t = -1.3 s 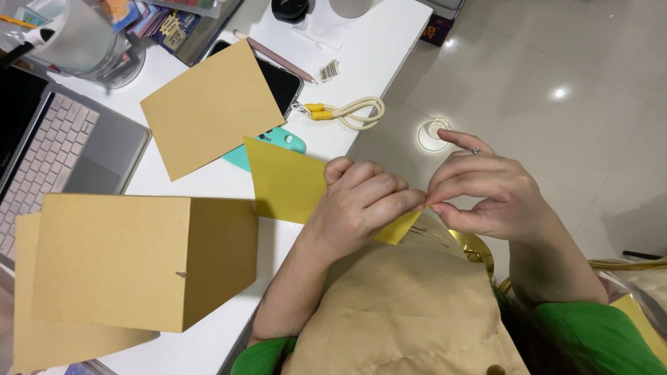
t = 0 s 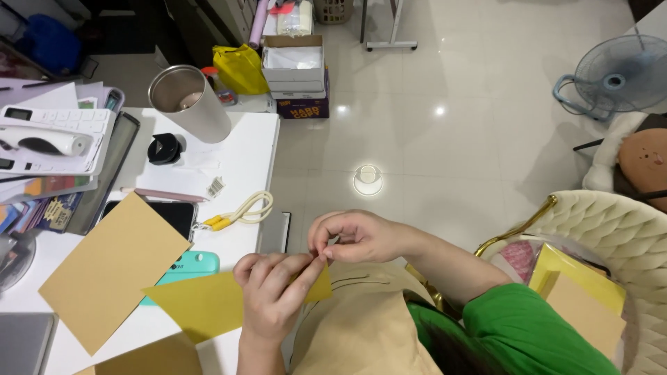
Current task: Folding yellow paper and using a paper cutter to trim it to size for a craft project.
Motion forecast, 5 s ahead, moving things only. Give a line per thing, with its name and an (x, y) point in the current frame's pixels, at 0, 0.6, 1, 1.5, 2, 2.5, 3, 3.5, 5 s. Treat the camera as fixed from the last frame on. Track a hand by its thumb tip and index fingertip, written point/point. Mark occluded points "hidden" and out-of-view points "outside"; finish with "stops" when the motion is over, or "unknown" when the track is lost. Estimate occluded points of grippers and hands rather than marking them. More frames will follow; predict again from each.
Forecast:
yellow-backed kraft sticker sheet: (224, 302) (225, 295) (225, 295) (225, 291) (226, 290) (231, 282) (236, 276) (232, 282) (219, 286)
left hand: (311, 266)/(323, 257) (309, 270)/(318, 267) (310, 270)/(320, 267) (313, 270)/(320, 267) (315, 266)/(320, 264) (317, 254)/(312, 252) (301, 254)/(303, 252) (302, 261)/(300, 256) (300, 264)/(299, 261)
right hand: (326, 252)/(324, 258) (333, 258)/(322, 260) (329, 261)/(321, 263) (331, 261)/(326, 264) (331, 259)/(326, 262) (324, 246)/(321, 247) (311, 247)/(307, 246) (314, 260)/(307, 259) (321, 259)/(315, 260)

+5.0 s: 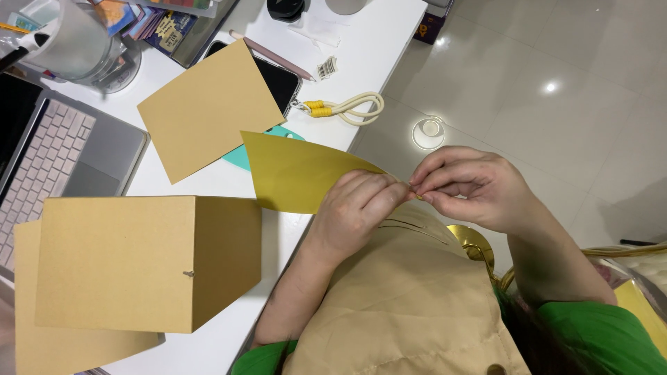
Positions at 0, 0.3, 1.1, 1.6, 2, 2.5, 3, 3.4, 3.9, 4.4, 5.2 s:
yellow-backed kraft sticker sheet: (313, 177) (310, 178) (325, 175) (317, 169) (316, 167) (317, 169) (317, 173) (310, 175) (322, 146) (366, 146) (423, 152)
left hand: (409, 192)/(408, 189) (409, 194)/(410, 189) (403, 179)/(400, 172) (389, 179)/(388, 172) (385, 179)/(386, 170) (378, 176)/(378, 173) (381, 178)/(380, 170) (388, 186)/(366, 199) (370, 185)/(349, 201) (361, 195)/(348, 209) (332, 225)/(318, 241)
right hand: (424, 196)/(418, 193) (425, 198)/(419, 193) (411, 174)/(409, 174) (394, 173)/(394, 172) (393, 172)/(391, 172) (405, 164)/(405, 162) (399, 173)/(396, 160) (405, 167)/(414, 191) (419, 141)/(427, 158) (454, 115)/(454, 132) (555, 70)/(560, 83)

